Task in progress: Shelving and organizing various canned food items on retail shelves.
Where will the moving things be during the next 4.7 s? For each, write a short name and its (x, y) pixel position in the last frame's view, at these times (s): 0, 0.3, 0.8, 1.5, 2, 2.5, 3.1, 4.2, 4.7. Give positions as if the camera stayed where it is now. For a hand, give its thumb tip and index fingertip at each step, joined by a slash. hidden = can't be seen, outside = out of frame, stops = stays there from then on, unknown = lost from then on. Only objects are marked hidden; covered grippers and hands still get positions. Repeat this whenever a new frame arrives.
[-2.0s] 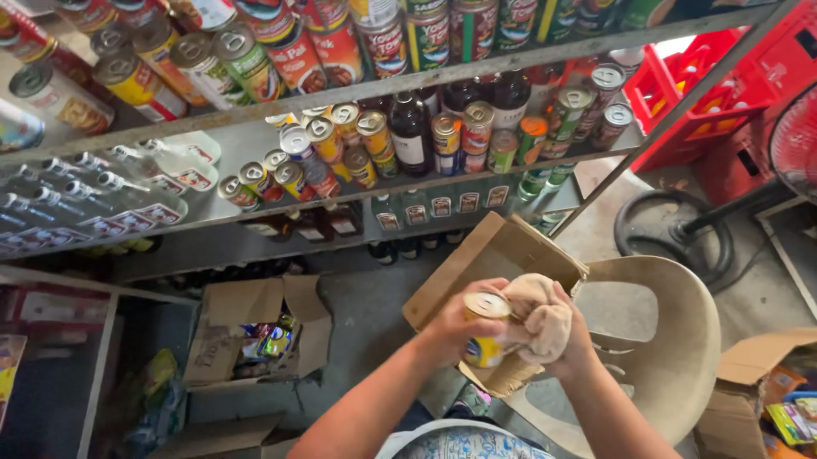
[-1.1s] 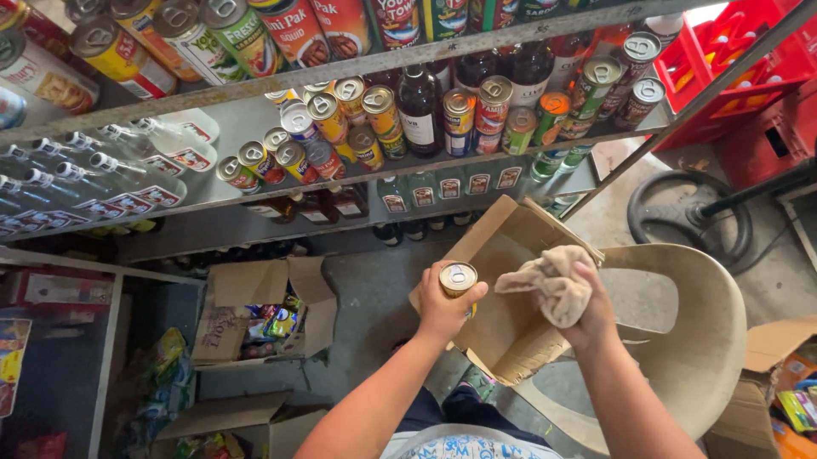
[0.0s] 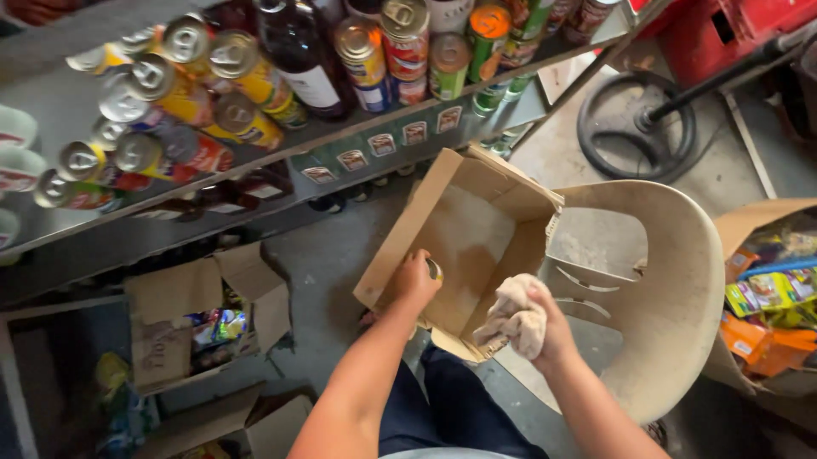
yellow menudo can: (431, 269) (431, 277) (431, 290) stops
beige cleaning cloth: (516, 315) (522, 322) (501, 300) (363, 280) (166, 260) (20, 177) hidden (49, 175) (49, 175)
left hand: (438, 276)/(427, 255) (431, 269)/(431, 259) (485, 264)/(478, 247) (336, 279)/(325, 242) (178, 276)/(153, 242) (44, 189)/(9, 169) (96, 151)/(85, 138) outside outside
right hand: (532, 289)/(509, 290) (532, 296)/(515, 292) (513, 274)/(497, 269) (383, 260)/(366, 246) (222, 256)/(224, 230) (264, 246)/(265, 240) (291, 241)/(289, 237) (249, 196)/(248, 182) (208, 151)/(214, 138)

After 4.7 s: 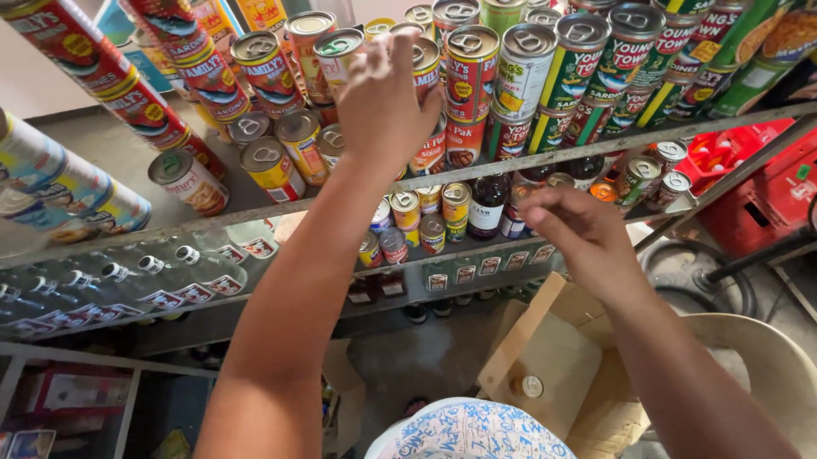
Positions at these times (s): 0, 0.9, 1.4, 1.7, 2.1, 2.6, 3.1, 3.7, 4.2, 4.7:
red Family's sardine can: (66, 46) (66, 46) (66, 46) (71, 58) (79, 52) (73, 47) (63, 107) (530, 280) (637, 349) (563, 334)
red Family's sardine can: (138, 112) (138, 112) (144, 108) (159, 118) (145, 112) (122, 103) (129, 140) (433, 275) (565, 330) (536, 327)
left hand: (436, 90)/(410, 36) (152, 81)/(48, 50) (161, 86)/(41, 48) (163, 95)/(84, 75) (167, 94)/(92, 65) (158, 92)/(86, 57) (160, 155)/(85, 92) (469, 300)/(448, 234) (574, 346)/(567, 309) (535, 339)/(537, 318)
right hand: (535, 214)/(527, 209) (297, 110)/(278, 72) (245, 130)/(231, 90) (227, 136)/(213, 102) (95, 105)/(124, 6) (84, 82)/(98, 17) (129, 169)/(108, 57) (525, 330)/(560, 236) (622, 365)/(657, 338) (554, 340)/(577, 327)

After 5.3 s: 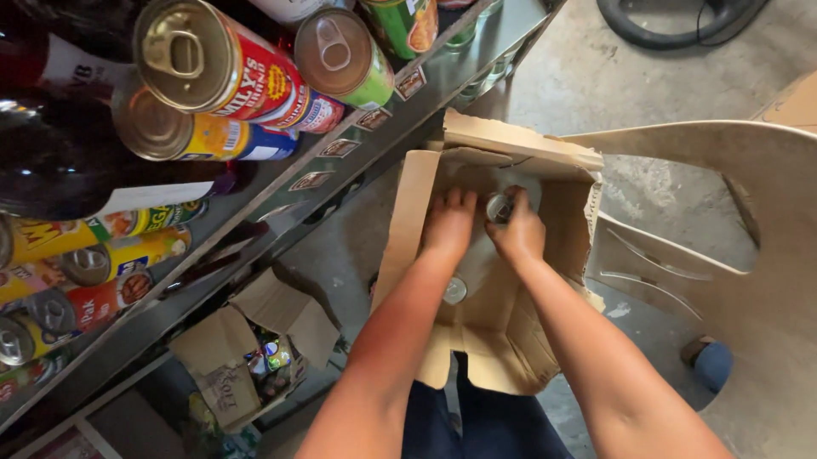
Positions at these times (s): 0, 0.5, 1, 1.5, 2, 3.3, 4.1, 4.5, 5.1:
yellow menudo can: (453, 291) (457, 279) (461, 266) (458, 249) (456, 221) (465, 195) outside outside outside
red Family's sardine can: (500, 208) (499, 213) (490, 212) (494, 218) (484, 201) hidden (490, 195) stops
red Family's sardine can: (461, 229) (462, 203) stops
red Family's sardine can: (220, 61) (220, 61) (220, 61) (220, 61) (220, 61) (220, 61) (220, 61) (220, 61) (208, 36)
left hand: (463, 213)/(468, 199) (458, 286)/(460, 270) (455, 258)/(450, 254) (479, 252)/(439, 217) (472, 231)/(435, 199) (483, 238)/(427, 172) (414, 44)/outside (258, 153)/(219, 121) (283, 70)/(210, 45)
right hand: (486, 222)/(511, 190) (491, 229)/(514, 195) (508, 245)/(524, 222) (484, 234)/(512, 203) (477, 209)/(493, 184) (466, 216)/(486, 145) outside outside outside

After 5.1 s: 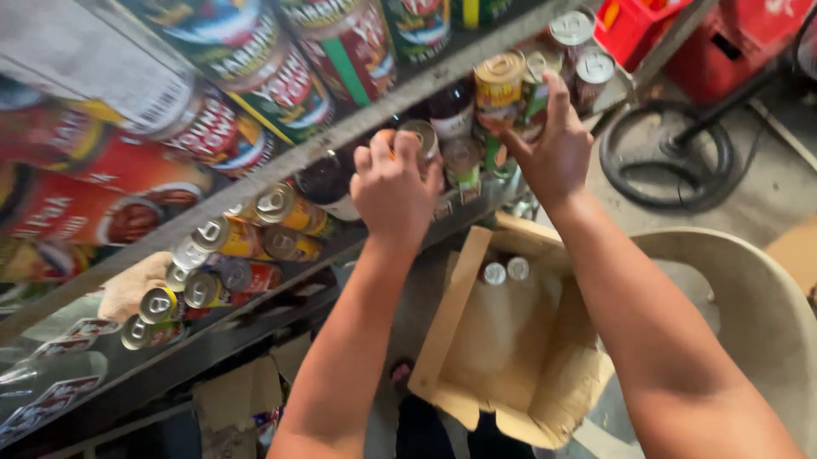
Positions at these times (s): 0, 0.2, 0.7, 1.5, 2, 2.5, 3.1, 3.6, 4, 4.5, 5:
red Family's sardine can: (417, 140) (421, 150) (526, 297) (528, 319) (528, 286) (542, 301) stops
red Family's sardine can: hidden hidden hidden hidden hidden hidden (20, 183) (20, 183) (20, 183) outside (232, 342)
left hand: (437, 162)/(412, 144) (433, 169)/(408, 161) (522, 298)/(490, 284) (489, 305)/(465, 269) (476, 285)/(467, 263) (492, 306)/(485, 291) (496, 341)/(500, 325) (307, 359)/(293, 351) outside outside (224, 433)/outside
right hand: (495, 127)/(550, 72) (527, 177)/(577, 137) (525, 343)/(528, 325) (505, 324)/(524, 317) (511, 292)/(533, 280) (507, 299)/(537, 294) (501, 317)/(492, 310) (369, 303)/(362, 290) outside outside outside

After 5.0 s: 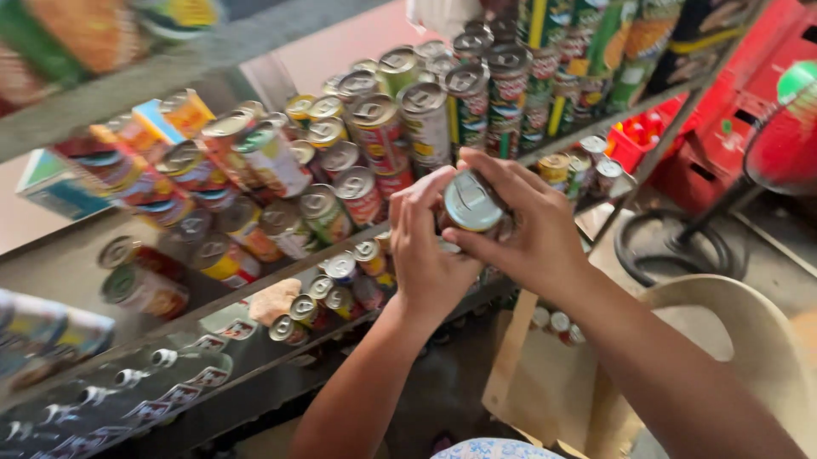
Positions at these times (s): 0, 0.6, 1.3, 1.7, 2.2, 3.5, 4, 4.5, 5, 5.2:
red Family's sardine can: (471, 207) (608, 336) (576, 351) (577, 346) (587, 334) hidden hidden hidden (590, 330) (590, 330)
red Family's sardine can: (378, 133) (378, 133) (378, 133) (378, 133) (378, 133) (378, 133) (376, 137) (474, 249) (564, 307) (565, 336)
left hand: (486, 224)/(444, 172) (601, 351)/(614, 309) (568, 368)/(560, 349) (562, 362)/(548, 344) (563, 355)/(551, 340) (409, 184)/(379, 152) (403, 148)/(354, 124) (465, 251)/(449, 227) (568, 328)/(554, 282) (565, 354)/(559, 321)
right hand: (451, 236)/(468, 151) (606, 345)/(613, 312) (570, 350)/(591, 336) (573, 347)/(593, 334) (576, 347)/(580, 326) (441, 209)/(436, 186) (401, 174)/(395, 136) (450, 268)/(475, 212) (542, 322)/(566, 291) (547, 351)/(569, 324)

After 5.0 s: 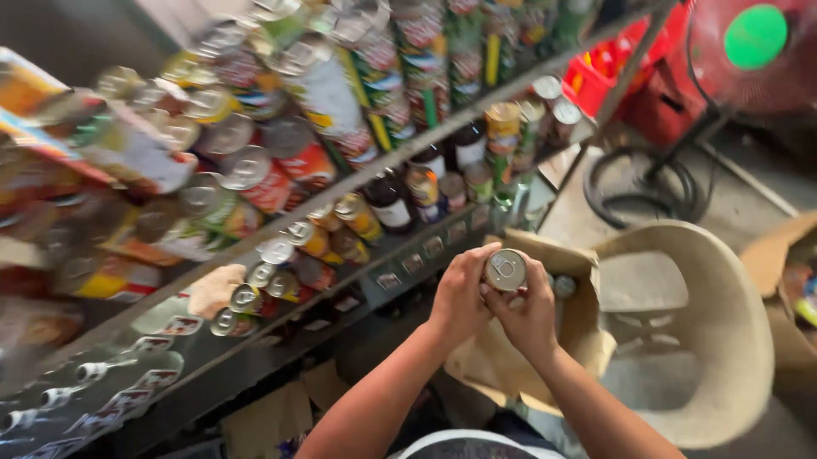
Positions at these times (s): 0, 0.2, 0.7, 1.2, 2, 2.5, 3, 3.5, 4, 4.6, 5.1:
red Family's sardine can: (506, 272) (516, 295) (504, 305) (490, 279) (478, 265) (493, 283) (493, 283) (493, 283) (493, 283) hidden hidden
left hand: (512, 293)/(495, 246) (515, 314)/(509, 281) (494, 324)/(488, 301) (486, 300)/(481, 290) (483, 287)/(473, 282) (489, 314)/(486, 306) (483, 311)/(486, 302) (413, 310)/(412, 299) (335, 313)/(326, 303) (313, 316)/(296, 288) (295, 294)/(294, 281)
right hand: (486, 288)/(510, 253) (498, 312)/(520, 283) (493, 321)/(506, 300) (483, 291)/(498, 275) (483, 281)/(485, 271) (488, 305)/(481, 306) (485, 301)/(474, 305) (420, 294)/(409, 297) (364, 302)/(359, 298) (329, 312)/(305, 274) (323, 307)/(295, 277)

